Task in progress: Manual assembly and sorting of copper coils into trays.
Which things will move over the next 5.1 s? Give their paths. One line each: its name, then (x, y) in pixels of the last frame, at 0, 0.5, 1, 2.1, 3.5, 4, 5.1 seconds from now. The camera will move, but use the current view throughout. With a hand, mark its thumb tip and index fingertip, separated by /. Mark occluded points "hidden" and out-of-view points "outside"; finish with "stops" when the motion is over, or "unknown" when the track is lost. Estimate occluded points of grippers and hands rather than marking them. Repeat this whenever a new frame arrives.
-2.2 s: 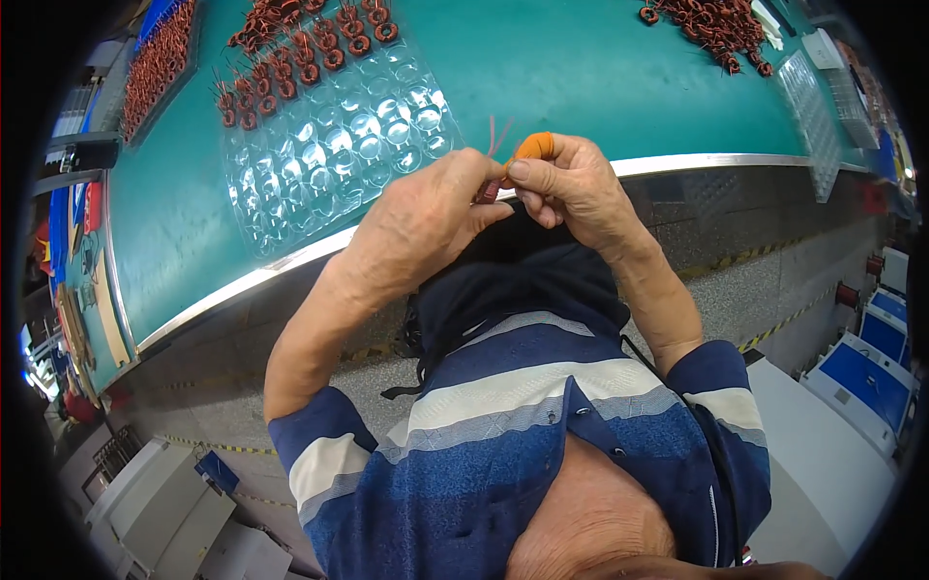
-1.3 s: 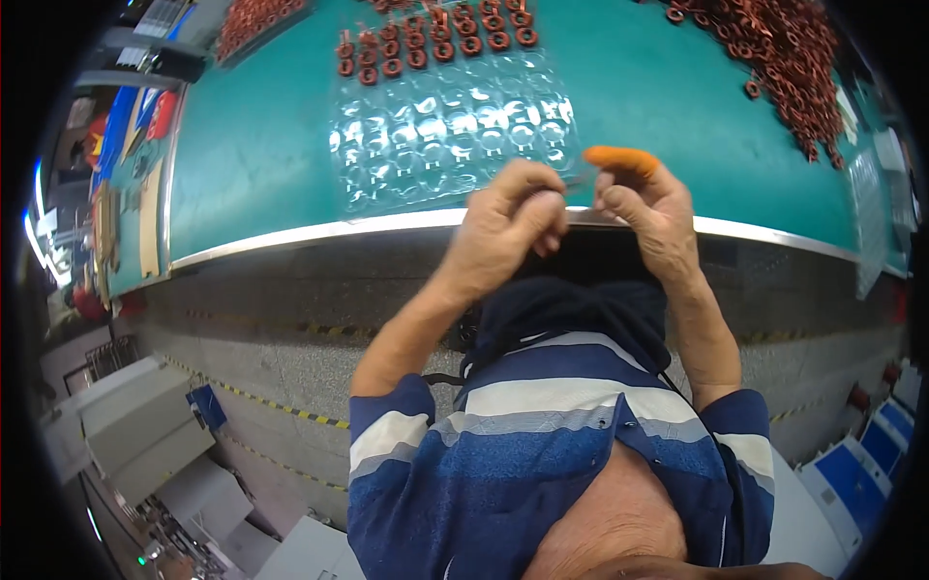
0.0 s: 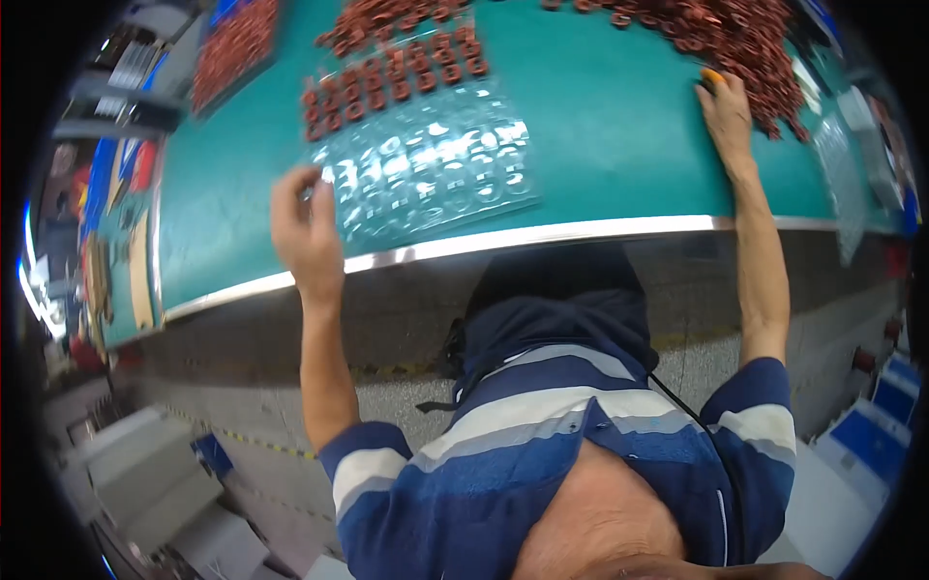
copper wire ring coil: hidden (624, 156) (609, 197) (620, 200) (614, 198) (587, 190) (594, 223)
left hand: (324, 184)/(318, 170) (615, 166)/(613, 141) (616, 190)/(621, 181) (628, 184)/(636, 182) (627, 211)/(634, 182) (606, 203)/(608, 176) (615, 229)/(618, 215)
right hand: (698, 83)/(704, 69) (622, 161)/(632, 136) (641, 182)/(642, 147) (648, 200)/(664, 196) (658, 211)/(652, 186) (663, 216)/(652, 195) (649, 204)/(632, 202)

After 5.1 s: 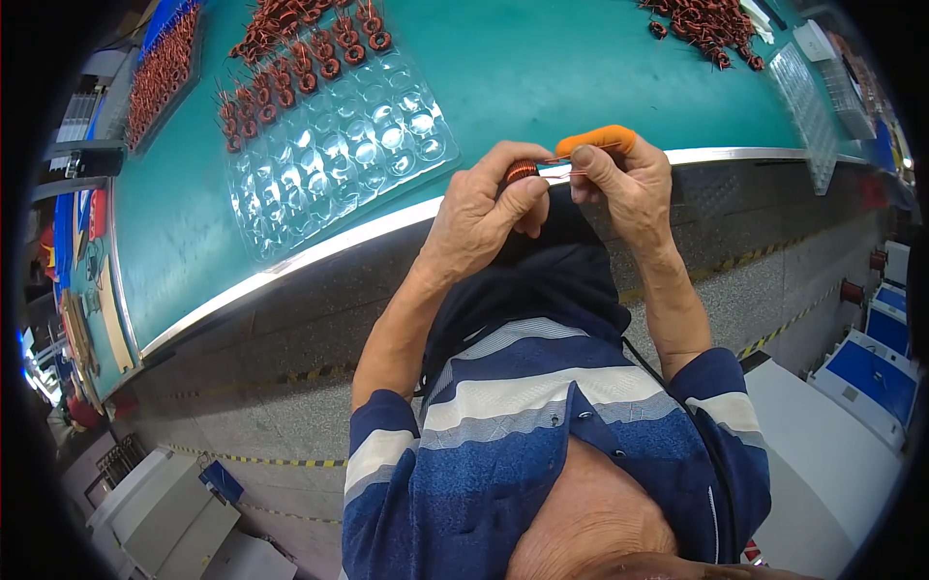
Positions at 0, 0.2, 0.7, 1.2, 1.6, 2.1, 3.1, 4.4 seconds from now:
copper wire ring coil: (521, 174) (511, 164) (508, 159) (526, 165) (505, 191) (531, 140) (507, 151) (484, 164)
left hand: (544, 176)/(549, 162) (532, 164)/(546, 149) (526, 154)/(538, 146) (534, 192)/(543, 150) (503, 217)/(520, 191) (528, 150)/(527, 123) (506, 144)/(515, 137) (499, 167)/(500, 137)
right hand: (580, 143)/(564, 146) (585, 147)/(568, 148) (609, 124)/(593, 124) (558, 135)/(546, 155) (524, 172)/(521, 185) (567, 127)/(561, 138) (534, 126)/(522, 108) (540, 119)/(515, 131)

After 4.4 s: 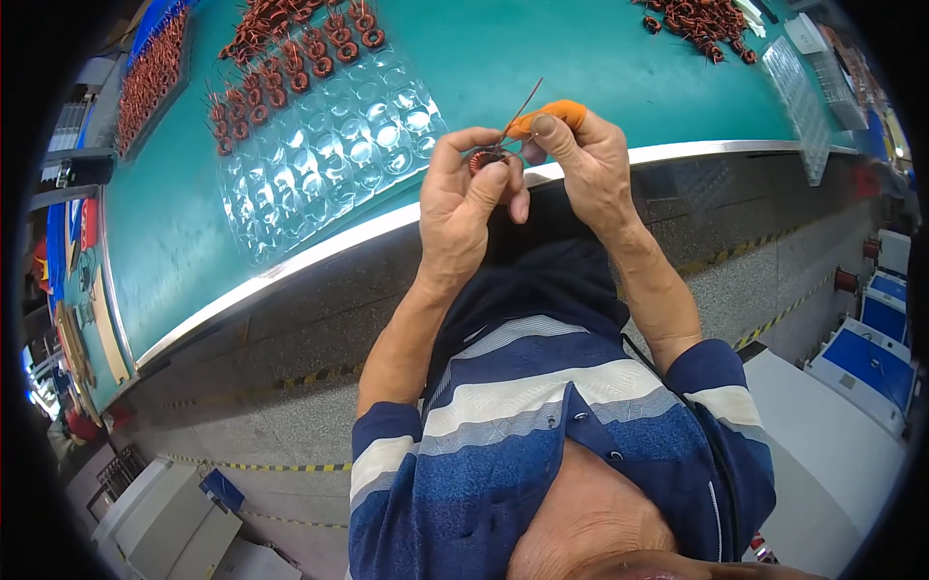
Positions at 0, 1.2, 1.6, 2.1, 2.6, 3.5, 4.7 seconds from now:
copper wire ring coil: (486, 161) (495, 170) (452, 154) (239, 118) (228, 162) stops
copper wire ring coil: hidden hidden hidden hidden hidden (536, 74) (453, 135)
left hand: (502, 164)/(502, 133) (507, 174)/(514, 154) (457, 162)/(456, 132) (406, 158)/(386, 137) (424, 164)/(399, 140) (469, 139)/(437, 99) (465, 133)/(475, 116)
right hand: (542, 115)/(516, 128) (526, 156)/(531, 136) (492, 126)/(486, 116) (236, 105)/(233, 94) (217, 106)/(197, 94) (558, 56)/(540, 56) (482, 106)/(491, 108)

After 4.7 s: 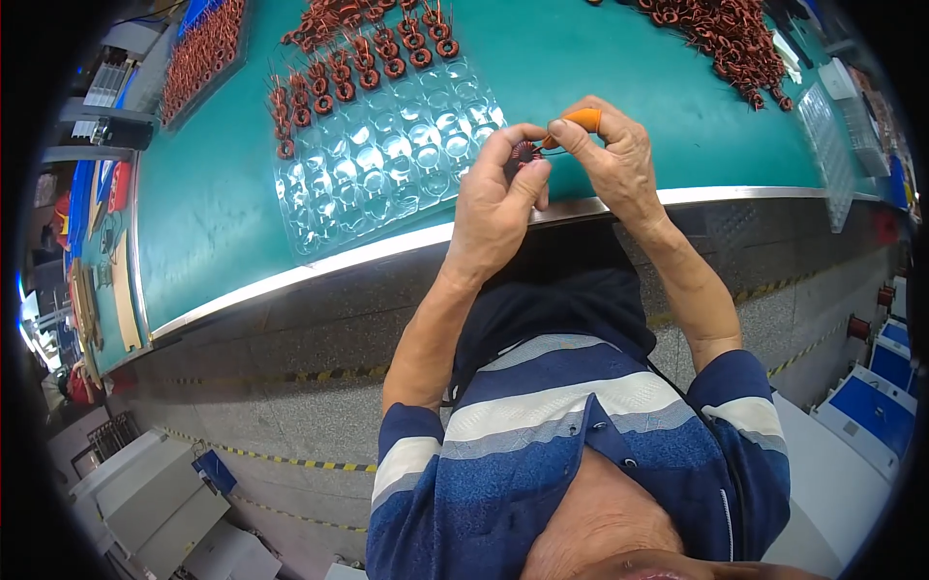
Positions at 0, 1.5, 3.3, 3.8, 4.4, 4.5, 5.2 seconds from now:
copper wire ring coil: (523, 155) (531, 174) (541, 174) (546, 180) (534, 192) (525, 191) (294, 134)
left hand: (536, 155)/(545, 140) (548, 174)/(556, 161) (555, 197)/(534, 166) (551, 180)/(557, 159) (547, 181)/(553, 180) (537, 183)/(544, 179) (289, 126)/(284, 126)
right hand: (553, 131)/(559, 134) (565, 153)/(558, 151) (568, 166)/(567, 173) (587, 162)/(565, 141) (591, 137)/(563, 148) (586, 131)/(561, 140) (589, 145)/(583, 139)

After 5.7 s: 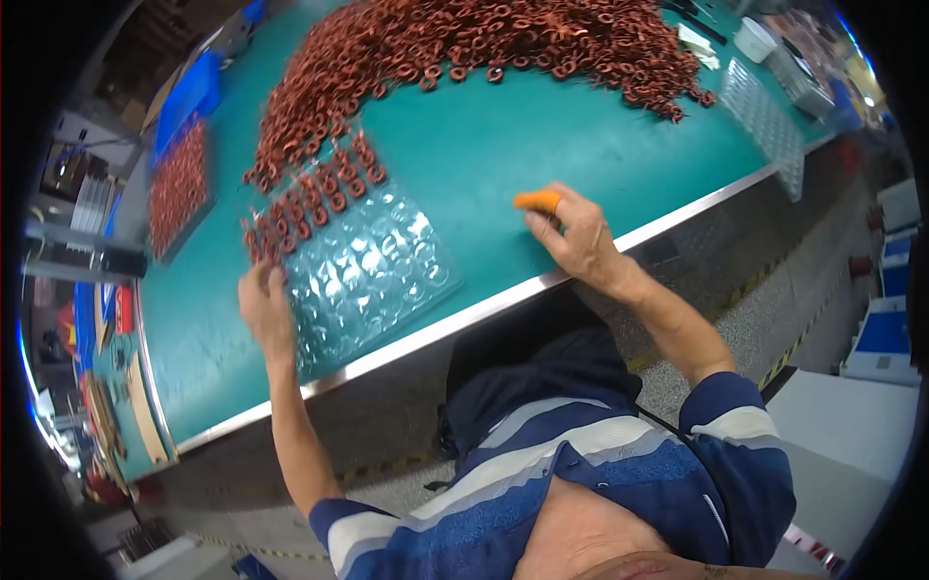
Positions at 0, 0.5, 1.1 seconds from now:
left hand: (275, 274)/(269, 265) (391, 306)/(378, 292) (432, 277)/(425, 260)
right hand: (534, 213)/(528, 202) (546, 47)/(554, 23) (566, 41)/(570, 19)

